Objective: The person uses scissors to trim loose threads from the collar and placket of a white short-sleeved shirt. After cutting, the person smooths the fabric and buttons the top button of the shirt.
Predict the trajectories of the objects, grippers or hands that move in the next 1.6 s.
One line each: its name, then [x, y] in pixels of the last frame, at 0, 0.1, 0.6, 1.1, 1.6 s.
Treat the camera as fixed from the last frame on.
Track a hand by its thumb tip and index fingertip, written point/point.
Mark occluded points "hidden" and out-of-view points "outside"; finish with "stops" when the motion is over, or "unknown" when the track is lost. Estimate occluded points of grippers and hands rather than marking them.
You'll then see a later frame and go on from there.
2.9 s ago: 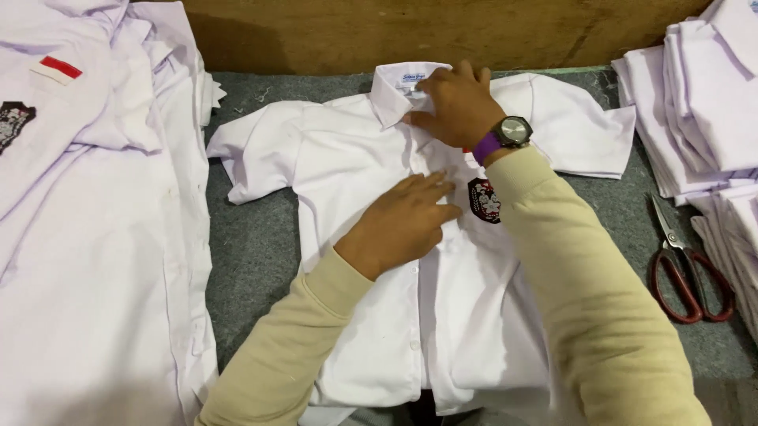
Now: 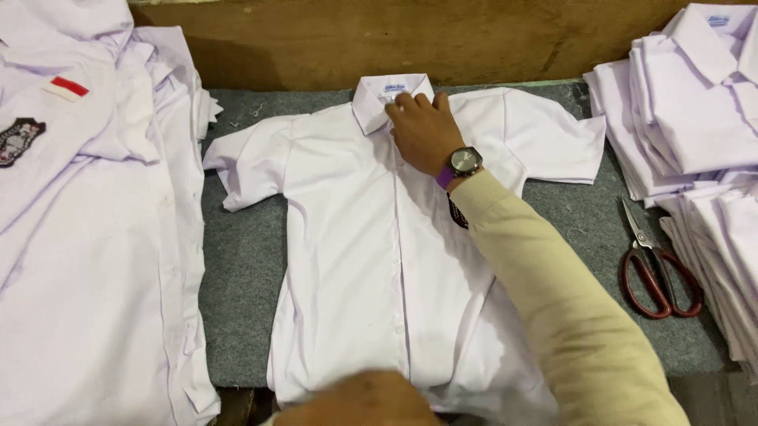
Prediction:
left hand: outside/[429, 425] [407, 337]/[416, 316] [388, 203]/[401, 195] [386, 205]/[406, 191] [384, 210]/[394, 207]
right hand: [394, 130]/[395, 116] [398, 148]/[401, 143] [402, 207]/[399, 199] [400, 209]/[395, 197] [404, 216]/[402, 202]

